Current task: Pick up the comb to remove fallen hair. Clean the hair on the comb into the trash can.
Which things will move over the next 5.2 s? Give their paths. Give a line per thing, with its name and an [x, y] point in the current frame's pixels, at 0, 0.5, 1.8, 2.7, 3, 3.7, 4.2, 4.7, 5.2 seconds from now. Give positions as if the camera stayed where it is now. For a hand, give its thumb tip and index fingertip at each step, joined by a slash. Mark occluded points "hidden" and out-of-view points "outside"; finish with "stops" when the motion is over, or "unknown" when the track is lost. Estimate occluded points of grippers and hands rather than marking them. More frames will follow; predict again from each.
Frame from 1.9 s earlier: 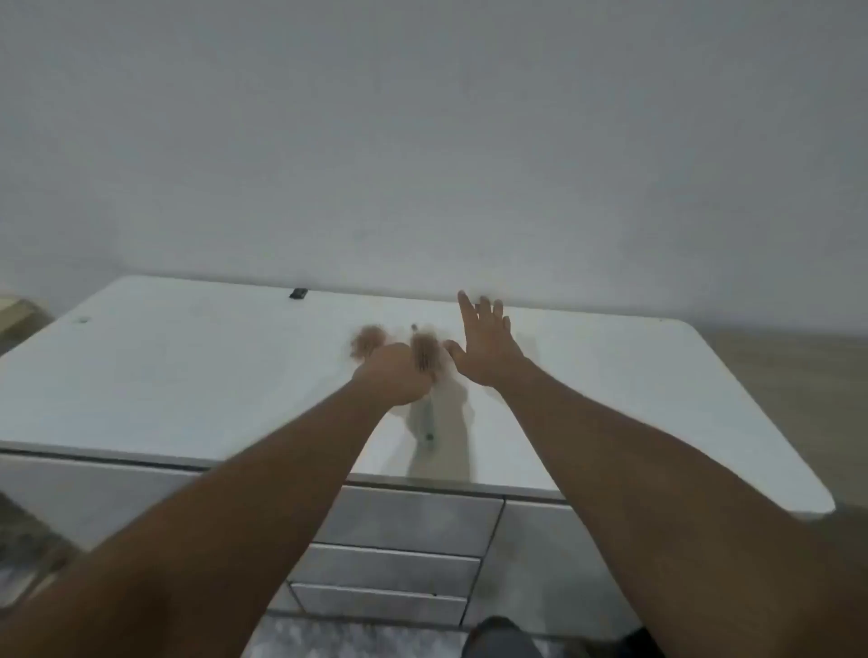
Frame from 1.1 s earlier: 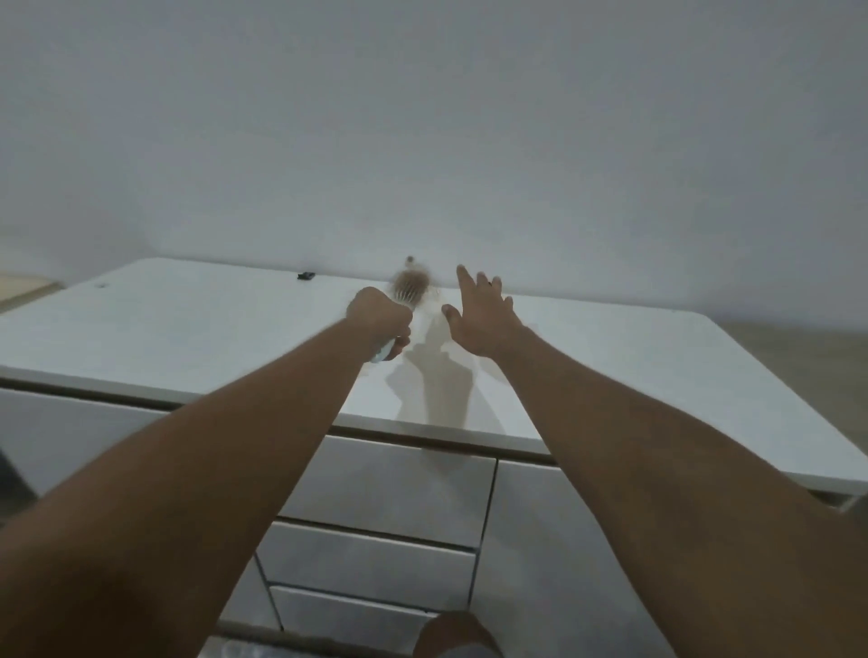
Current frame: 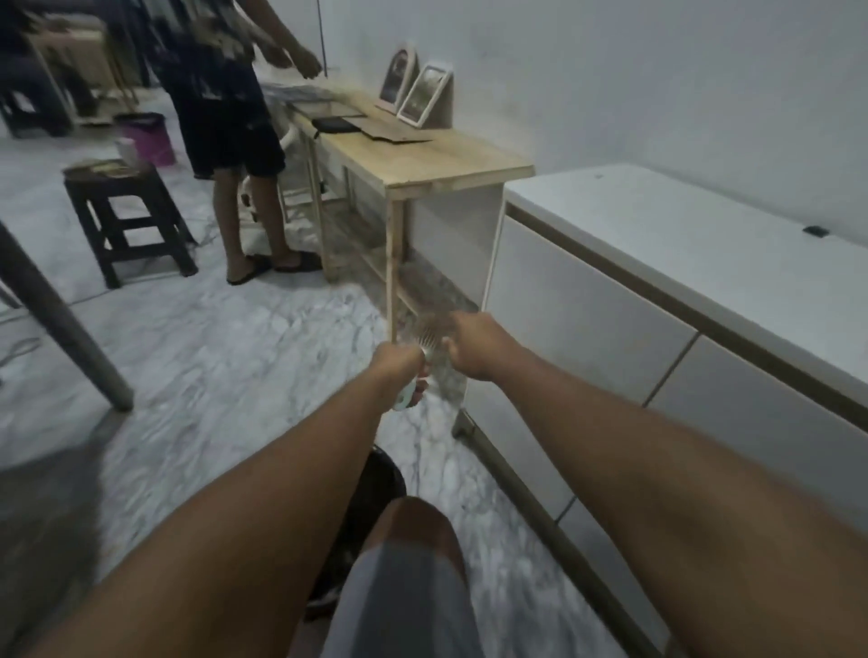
mint green hairbrush: [418, 364] [407, 398] [296, 507] [291, 522] [293, 524] [294, 521] [298, 519] [290, 516] [301, 512]
left hand: [415, 367]/[420, 370] [406, 412]/[409, 408] [299, 521]/[299, 511] [294, 534]/[299, 530] [294, 537]/[301, 530] [294, 537]/[301, 525] [299, 532]/[307, 525] [291, 528]/[297, 520] [301, 525]/[308, 516]
right hand: [444, 341]/[451, 328] [434, 387]/[439, 376] [316, 492]/[322, 468] [331, 502]/[341, 470] [314, 494]/[316, 496] [329, 493]/[338, 464] [326, 462]/[324, 462] [362, 510]/[367, 498] [322, 471]/[320, 471]

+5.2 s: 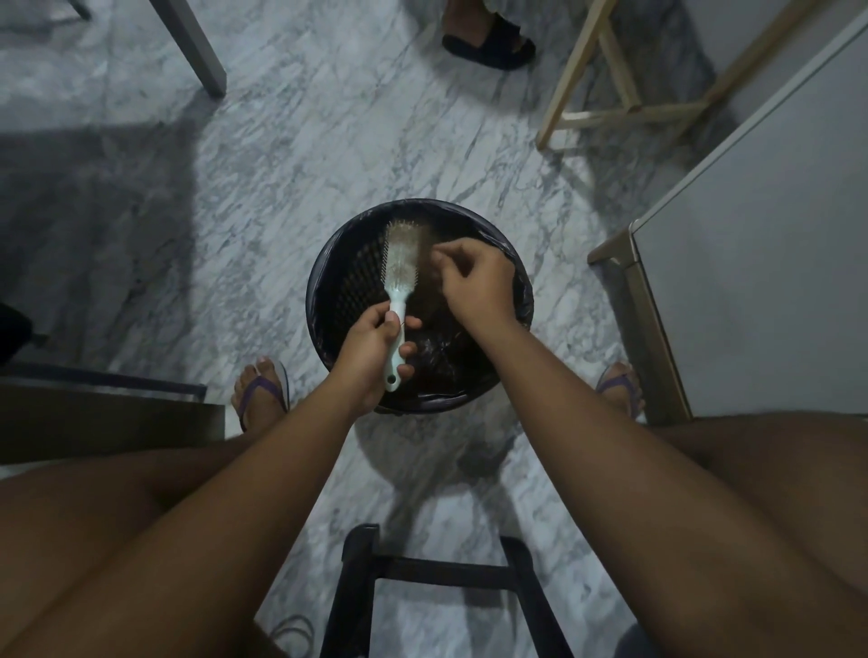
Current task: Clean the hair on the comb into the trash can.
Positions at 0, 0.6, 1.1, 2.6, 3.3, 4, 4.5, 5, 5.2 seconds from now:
left hand: [396, 314]/[406, 305] [385, 316]/[395, 306] [399, 323]/[416, 302] [398, 343]/[414, 321] [392, 337]/[408, 312] [401, 331]/[415, 309] [387, 328]/[404, 309] [399, 330]/[417, 313] [399, 332]/[416, 314]
right hand: [439, 254]/[435, 253] [464, 314]/[471, 307] [421, 253]/[424, 249] [433, 235]/[433, 236] [465, 290]/[480, 247] [416, 256]/[420, 261] [511, 233]/[506, 244] [409, 266]/[433, 249] [426, 257]/[430, 264]

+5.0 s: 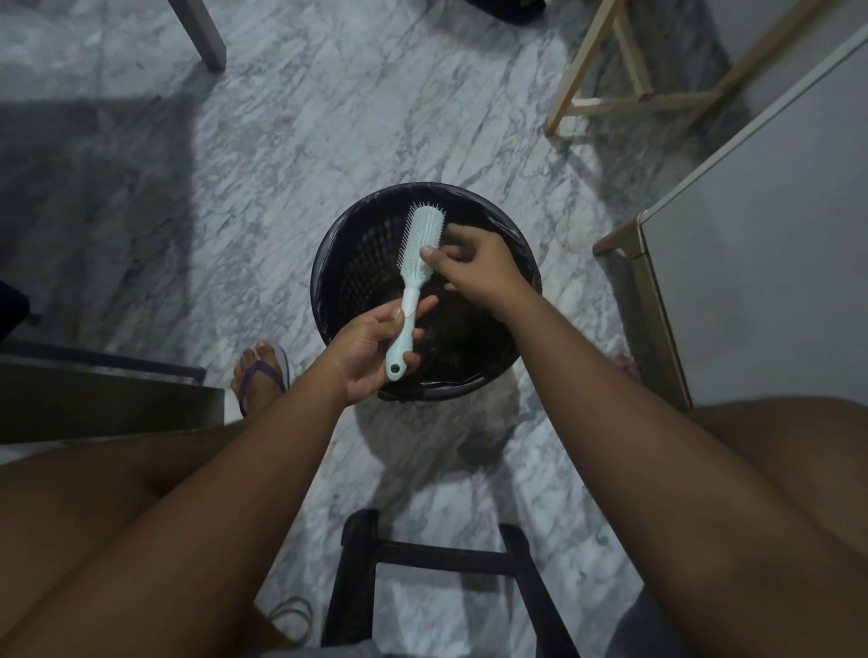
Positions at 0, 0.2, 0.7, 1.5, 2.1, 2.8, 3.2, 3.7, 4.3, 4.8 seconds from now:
right hand: [419, 251]/[442, 234] [437, 242]/[439, 249] [453, 258]/[460, 246] [460, 218]/[453, 230] [441, 233]/[446, 229] [442, 247]/[438, 249] [426, 210]/[450, 206] [473, 193]/[472, 203] [459, 193]/[456, 217] [415, 275]/[421, 254]

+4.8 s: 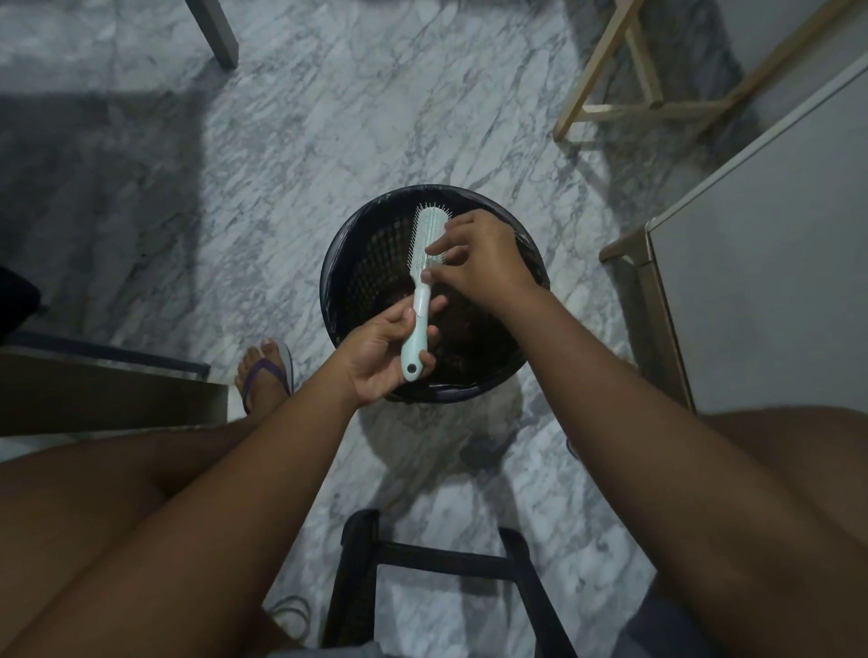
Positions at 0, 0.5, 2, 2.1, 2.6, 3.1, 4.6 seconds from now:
mint green hairbrush: [423, 288] [426, 285] [437, 293] [437, 294] [444, 302] [424, 290] [429, 294]
left hand: [420, 314]/[438, 295] [425, 317]/[442, 295] [431, 326]/[444, 300] [433, 327]/[448, 303] [438, 333]/[458, 314] [421, 320]/[439, 300] [424, 321]/[444, 302]
right hand: [425, 277]/[432, 256] [465, 229]/[462, 236] [422, 239]/[469, 218] [435, 223]/[466, 226] [433, 217]/[451, 216] [451, 243]/[451, 249] [474, 225]/[464, 235]

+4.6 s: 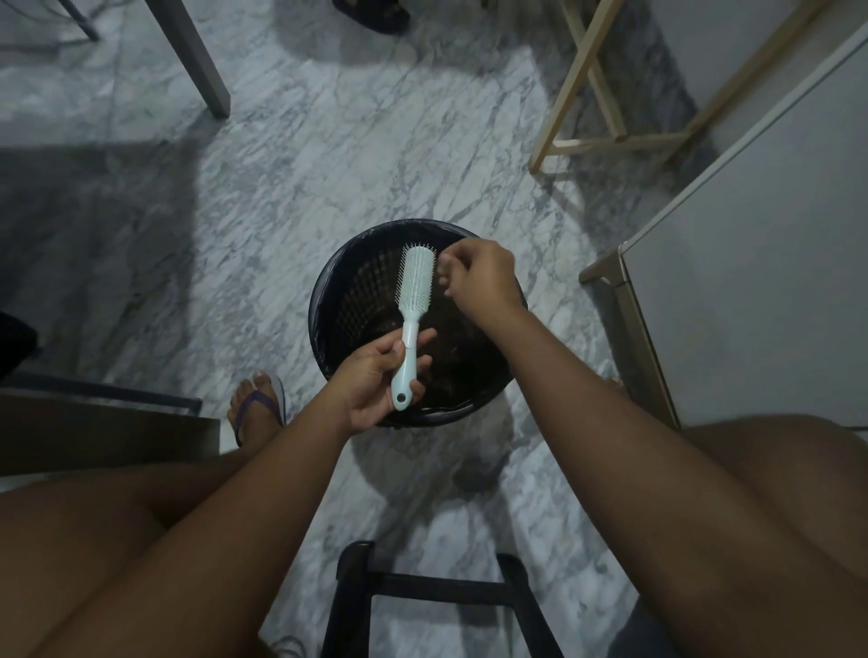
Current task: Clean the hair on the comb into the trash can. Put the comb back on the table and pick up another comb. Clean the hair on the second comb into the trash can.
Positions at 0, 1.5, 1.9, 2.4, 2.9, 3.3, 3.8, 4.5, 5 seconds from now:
mint green hairbrush: [411, 322] [533, 197] hidden hidden hidden hidden hidden hidden hidden
left hand: [407, 347]/[426, 328] [520, 232]/[536, 238] unknown
right hand: [451, 256]/[443, 265] [610, 196]/[642, 112] unknown

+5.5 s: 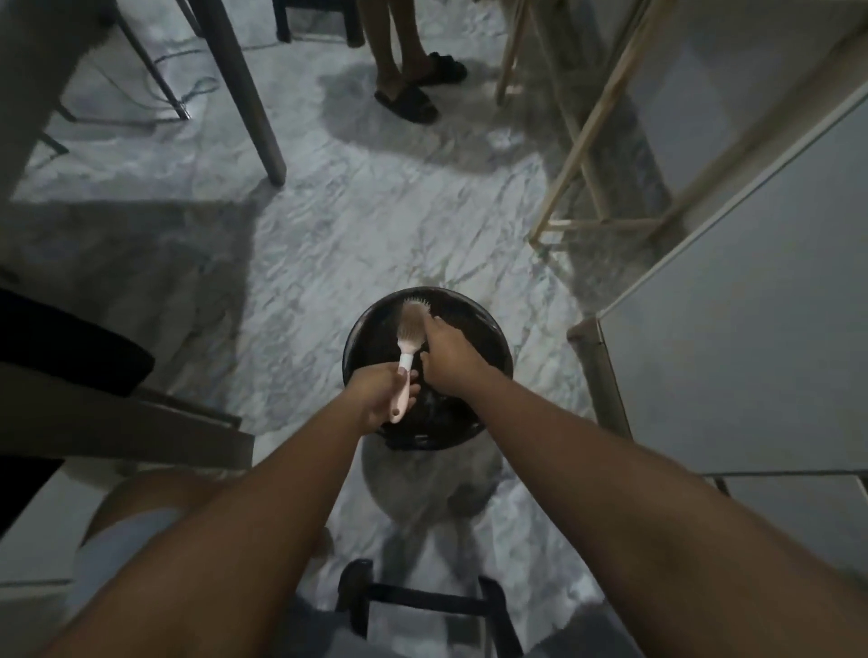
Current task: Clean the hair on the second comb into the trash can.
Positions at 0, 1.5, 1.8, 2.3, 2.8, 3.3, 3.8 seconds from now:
pink hairbrush: [407, 357] [400, 373] [417, 377] [412, 377] [398, 379] [408, 375] [394, 337]
left hand: [405, 374]/[419, 378] [401, 389]/[407, 383] [415, 393]/[422, 389] [408, 395]/[417, 394] [398, 396]/[409, 395] [406, 394]/[411, 389] [394, 357]/[403, 355]
right hand: [422, 361]/[426, 311] [453, 390]/[459, 372] [421, 362]/[436, 341] [453, 334]/[451, 339] [484, 336]/[479, 339] [421, 355]/[450, 318] [449, 409]/[452, 405]

